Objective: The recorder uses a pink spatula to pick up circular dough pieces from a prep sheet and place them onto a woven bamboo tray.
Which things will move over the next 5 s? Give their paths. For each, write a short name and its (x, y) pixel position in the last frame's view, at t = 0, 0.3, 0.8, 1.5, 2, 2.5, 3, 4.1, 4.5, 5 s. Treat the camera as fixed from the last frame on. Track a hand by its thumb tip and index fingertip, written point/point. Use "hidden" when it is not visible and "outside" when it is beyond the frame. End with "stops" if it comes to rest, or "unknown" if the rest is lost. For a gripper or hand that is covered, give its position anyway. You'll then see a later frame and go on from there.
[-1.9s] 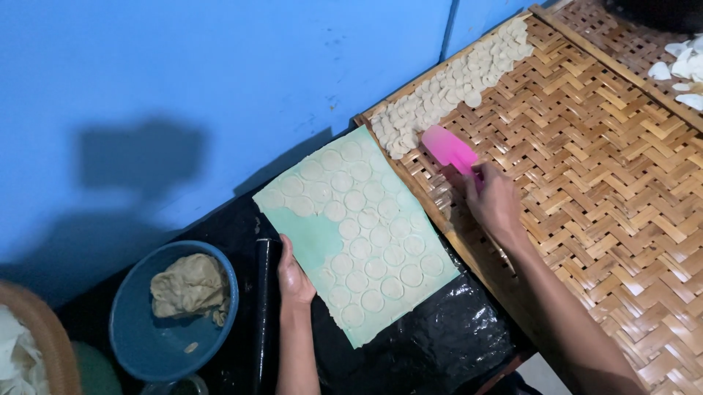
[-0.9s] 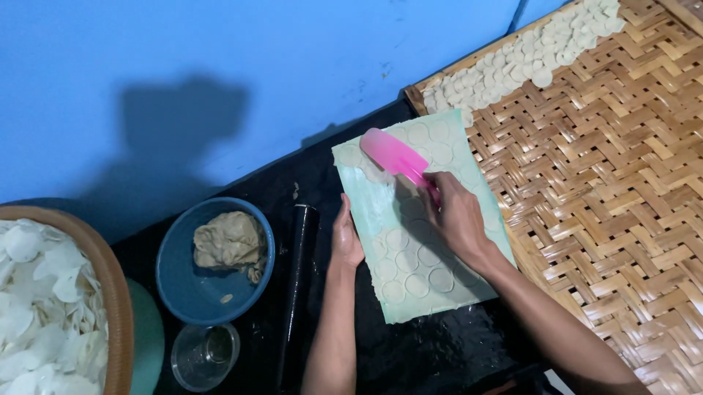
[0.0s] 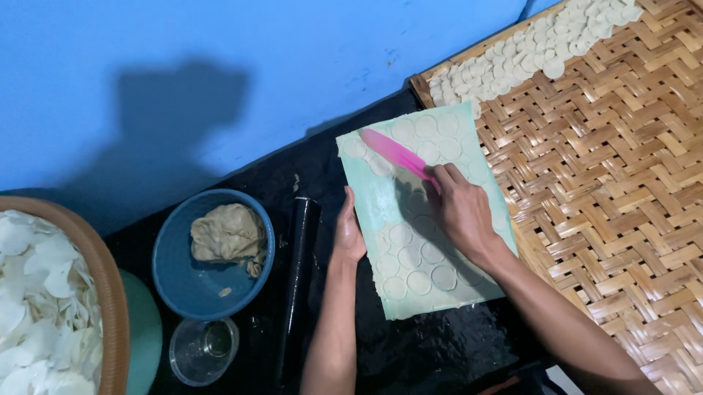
pink spatula: (400, 156) (403, 157) (408, 160) (397, 156) (417, 155) (516, 121) (521, 125) (433, 173) (430, 176) (419, 182)
round dough piece: (354, 147) (354, 147) (354, 147) (360, 145) (384, 139) (499, 96) (508, 100) hidden hidden hidden
right hand: (427, 184)/(428, 173) (430, 186)/(431, 174) (437, 189)/(440, 180) (421, 181)/(426, 169) (447, 187)/(446, 187) (528, 146)/(537, 143) (531, 155)/(533, 152) (463, 205)/(464, 191) (458, 205)/(458, 193) (445, 206)/(449, 196)

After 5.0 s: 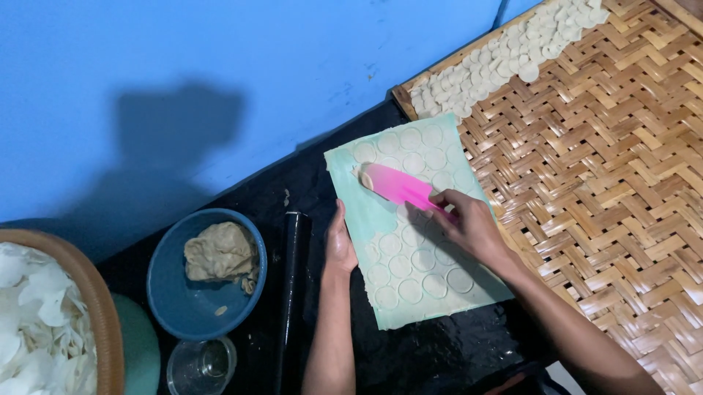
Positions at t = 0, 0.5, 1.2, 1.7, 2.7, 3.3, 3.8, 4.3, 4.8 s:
pink spatula: (404, 189) (406, 202) (419, 221) (433, 225) (521, 117) (517, 115) (447, 183) (444, 185) (441, 182)
round dough piece: (366, 177) (368, 197) (377, 217) (393, 224) (485, 101) (479, 101) hidden hidden hidden
left hand: (338, 200)/(363, 191) (337, 200)/(361, 189) (368, 209)/(365, 193) (365, 210)/(362, 191) (356, 214)/(362, 192) (347, 201)/(360, 188) stops
right hand: (431, 212)/(434, 201) (437, 225)/(434, 218) (449, 240)/(449, 233) (472, 245)/(466, 237) (536, 143)/(537, 139) (542, 156)/(543, 138) (473, 216)/(475, 200) (472, 220)/(473, 204) (466, 214)/(469, 200)

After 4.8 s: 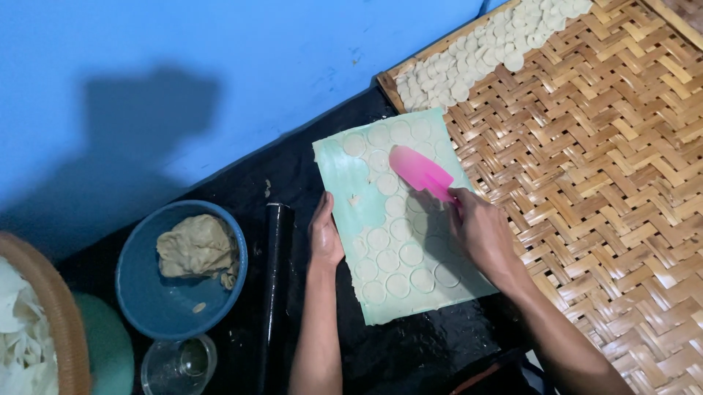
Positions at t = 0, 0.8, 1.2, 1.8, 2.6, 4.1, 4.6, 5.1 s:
pink spatula: (424, 174) (418, 174) (415, 176) (415, 188) (405, 204) (341, 165) (337, 177) (335, 179)
round dough piece: (379, 161) (379, 161) (376, 160) (377, 176) (361, 200) (353, 200) stops
left hand: (328, 193)/(343, 180) (326, 193)/(343, 178) (327, 193)/(341, 179) (323, 191)/(337, 177) (351, 207)/(342, 181) stops
right hand: (450, 207)/(452, 192) (446, 204)/(445, 192) (442, 205)/(443, 194) (448, 215)/(443, 207) (435, 225)/(434, 219) (358, 205)/(370, 190) (358, 212)/(368, 204) (359, 215)/(366, 204)

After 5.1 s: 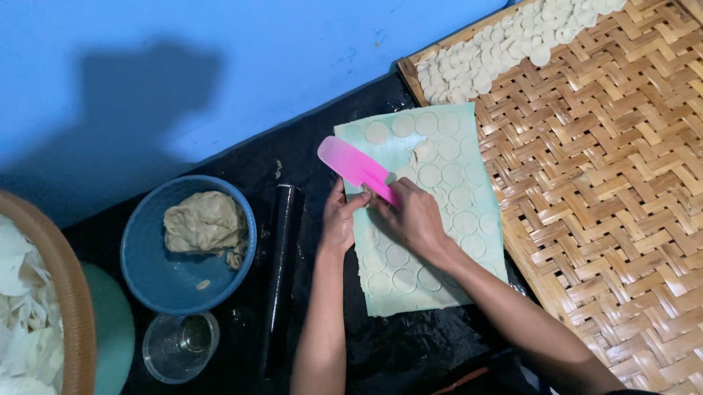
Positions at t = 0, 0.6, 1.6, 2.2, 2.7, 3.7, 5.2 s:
pink spatula: (359, 168) (391, 147) (356, 165) (367, 163) (384, 149) (423, 107) (538, 49)
green prep sheet with cut dough: (421, 208) (421, 209) (423, 209) (422, 209) (421, 208) (425, 212) (426, 222)
round dough piece: (371, 196) (378, 193) (376, 192) (380, 192) (385, 189) (427, 164) (528, 95)
right hand: (380, 207)/(388, 196) (390, 193)/(396, 191) (388, 197)/(391, 179) (397, 200)/(400, 189) (405, 187)/(401, 180) (434, 155)/(430, 153) (534, 96)/(540, 93)

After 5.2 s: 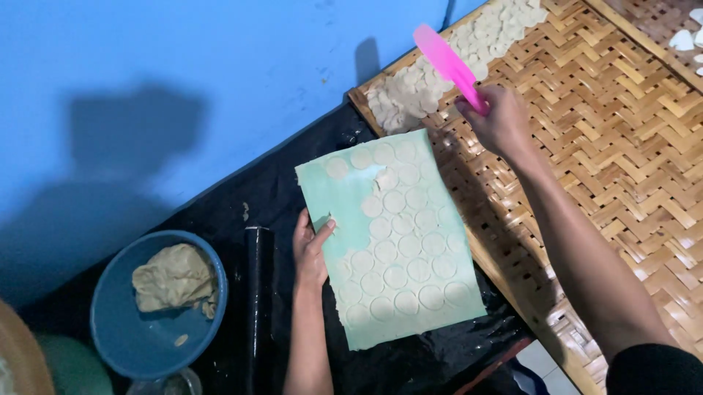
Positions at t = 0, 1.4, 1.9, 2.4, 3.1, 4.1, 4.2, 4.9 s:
pink spatula: (450, 66) (396, 163) (395, 187) (383, 179) (373, 177) (466, 109) (469, 108) (483, 104)
round dough piece: (337, 168) (337, 168) (337, 168) (337, 168) (342, 167) (439, 95) stops
left hand: (333, 223)/(323, 203) (337, 218)/(325, 219) (325, 214)/(329, 206) (302, 214)/(296, 198) (307, 214)/(313, 197) (304, 215)/(314, 200) (305, 215)/(315, 200) (314, 218)/(315, 203)
right hand: (458, 107)/(463, 103) (423, 186)/(427, 182) (424, 213)/(428, 206) (415, 209)/(410, 192) (398, 206)/(400, 197) (480, 133)/(490, 132) (480, 134)/(487, 132) (499, 140)/(504, 126)

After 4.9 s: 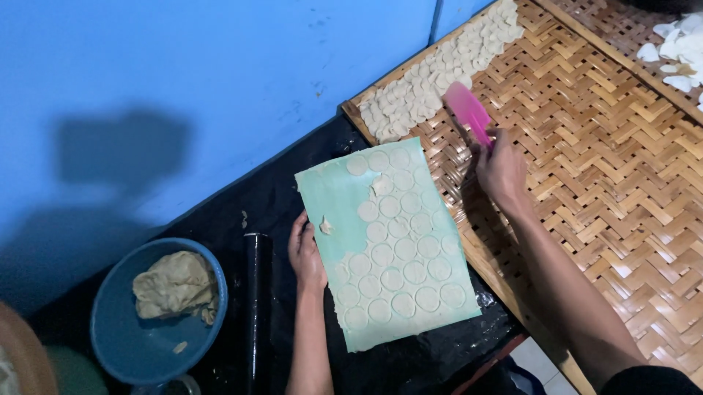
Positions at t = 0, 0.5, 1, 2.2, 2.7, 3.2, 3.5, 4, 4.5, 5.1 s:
pink spatula: (470, 112) (402, 181) (386, 171) (470, 116) (466, 109) (479, 101) (439, 128) (406, 205) (403, 208) (399, 201)
green prep sheet with cut dough: (386, 244) (386, 234) (385, 234) (382, 234) (383, 235) (382, 234) (386, 231) (383, 230) stops
round dough piece: (357, 165) (357, 165) (357, 165) (447, 96) (446, 90) (442, 94) hidden hidden hidden hidden
right hand: (486, 146)/(491, 133) (431, 215)/(432, 200) (413, 202)/(414, 189) (480, 146)/(484, 141) (477, 134)/(481, 129) (490, 133)/(498, 127) (460, 172)/(462, 157) (446, 235)/(437, 216) (442, 236)/(434, 221) (436, 233)/(427, 212)

